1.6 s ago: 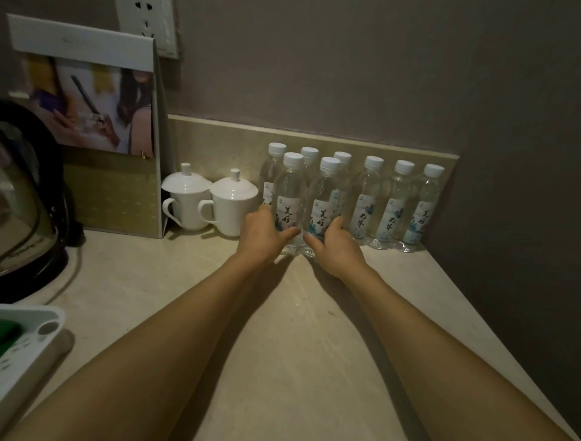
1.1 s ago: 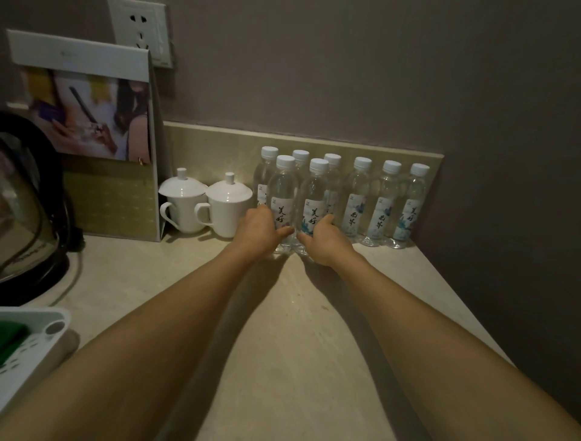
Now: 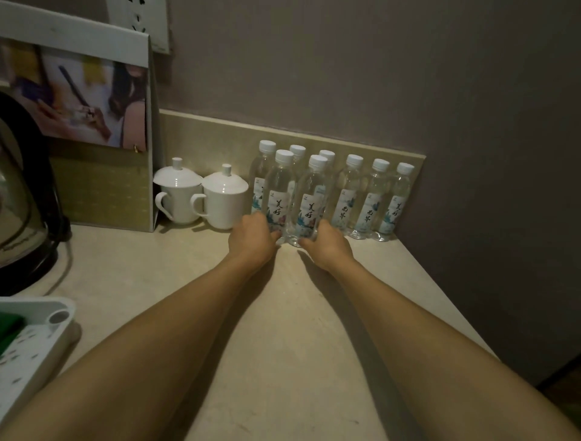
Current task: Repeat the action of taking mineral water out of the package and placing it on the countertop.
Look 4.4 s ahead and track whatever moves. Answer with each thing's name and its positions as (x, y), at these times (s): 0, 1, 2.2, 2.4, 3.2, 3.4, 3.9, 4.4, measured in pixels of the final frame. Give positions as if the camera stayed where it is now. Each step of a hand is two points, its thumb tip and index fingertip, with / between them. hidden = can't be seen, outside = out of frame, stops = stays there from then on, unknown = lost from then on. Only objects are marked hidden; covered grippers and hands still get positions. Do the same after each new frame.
left hand: (279, 231)/(268, 224) (384, 217)/(368, 233) outside outside outside outside outside (549, 420)/(548, 428)
right hand: (299, 237)/(314, 230) (393, 222)/(402, 215) outside outside outside outside outside (554, 422)/(551, 424)

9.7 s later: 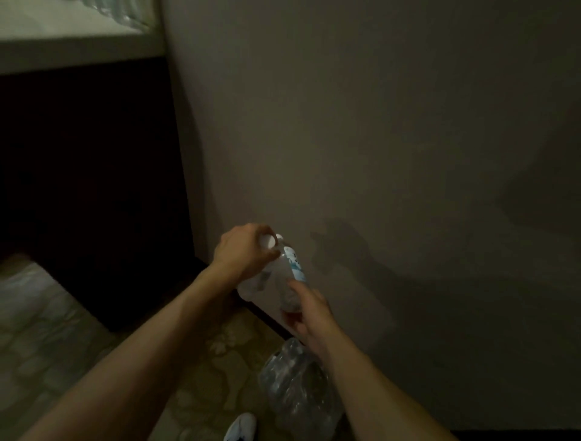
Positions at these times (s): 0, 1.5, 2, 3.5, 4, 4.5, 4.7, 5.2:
clear water bottle with white cap: (257, 271) outside outside outside outside outside outside outside
clear water bottle with white cap: (290, 275) outside outside outside outside outside outside outside
left hand: (281, 247)/(275, 238) outside outside outside outside outside outside outside
right hand: (285, 280)/(286, 283) outside outside outside outside outside outside outside

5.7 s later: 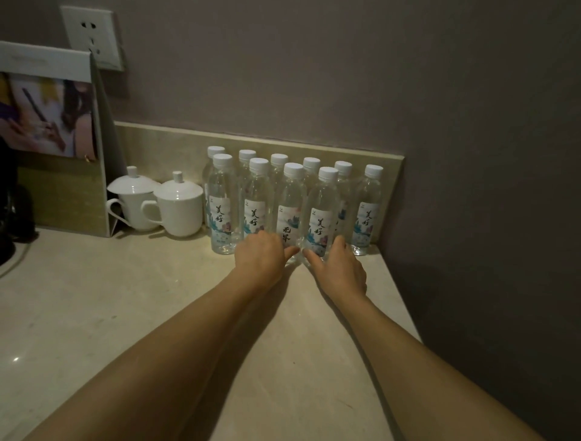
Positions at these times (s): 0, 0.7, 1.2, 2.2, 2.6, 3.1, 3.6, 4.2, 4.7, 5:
left hand: (297, 244)/(271, 251) (296, 240)/(273, 248) (294, 241)/(280, 249) (295, 240)/(280, 249) (295, 241)/(280, 249) (298, 243)/(284, 251) (304, 226)/(291, 239) (410, 233)/(391, 240) outside outside
right hand: (307, 248)/(331, 249) (307, 247)/(332, 241) (309, 245)/(332, 240) (311, 246)/(332, 240) (311, 247)/(332, 239) (304, 247)/(330, 242) (325, 233)/(344, 229) (440, 240)/(449, 233) outside outside

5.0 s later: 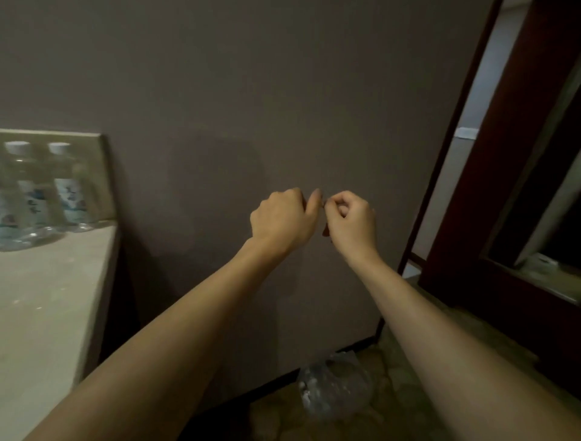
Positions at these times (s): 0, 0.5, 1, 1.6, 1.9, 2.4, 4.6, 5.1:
left hand: (320, 187)/(305, 211) (383, 233)/(373, 247) (353, 266)/(354, 276) (345, 294)/(349, 302) (352, 311)/(357, 311) (338, 345)/(340, 348) unknown
right hand: (328, 199)/(323, 211) (395, 239)/(389, 245) (378, 265)/(375, 269) (361, 304)/(358, 306) (361, 320)/(358, 323) (348, 348)/(346, 351) unknown

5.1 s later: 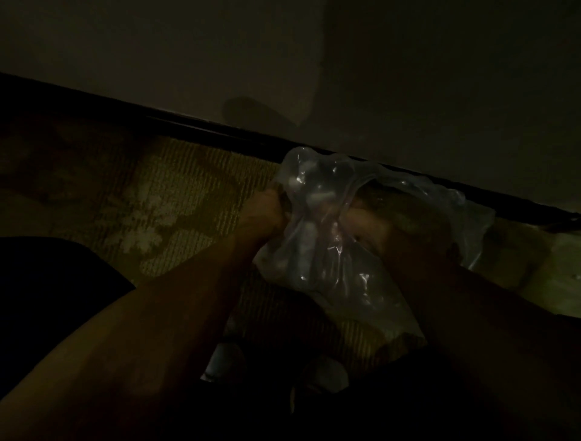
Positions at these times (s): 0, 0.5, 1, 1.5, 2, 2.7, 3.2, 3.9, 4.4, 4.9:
clear water bottle with white cap: hidden hidden (273, 214) (267, 215) (256, 196) (216, 111) hidden hidden hidden hidden
clear water bottle with white cap: (329, 232) (327, 233) (329, 238) (335, 243) (367, 235) (464, 223) hidden hidden hidden hidden
left hand: (287, 210)/(279, 199) (291, 205)/(285, 191) (286, 195)/(280, 200) (277, 187)/(266, 187) (265, 165)/(253, 173) (247, 32)/(204, 37) unknown
right hand: (320, 206)/(313, 204) (325, 210)/(318, 209) (318, 212)/(314, 211) (322, 219)/(322, 217) (347, 218)/(353, 217) (451, 165)/(437, 199) unknown

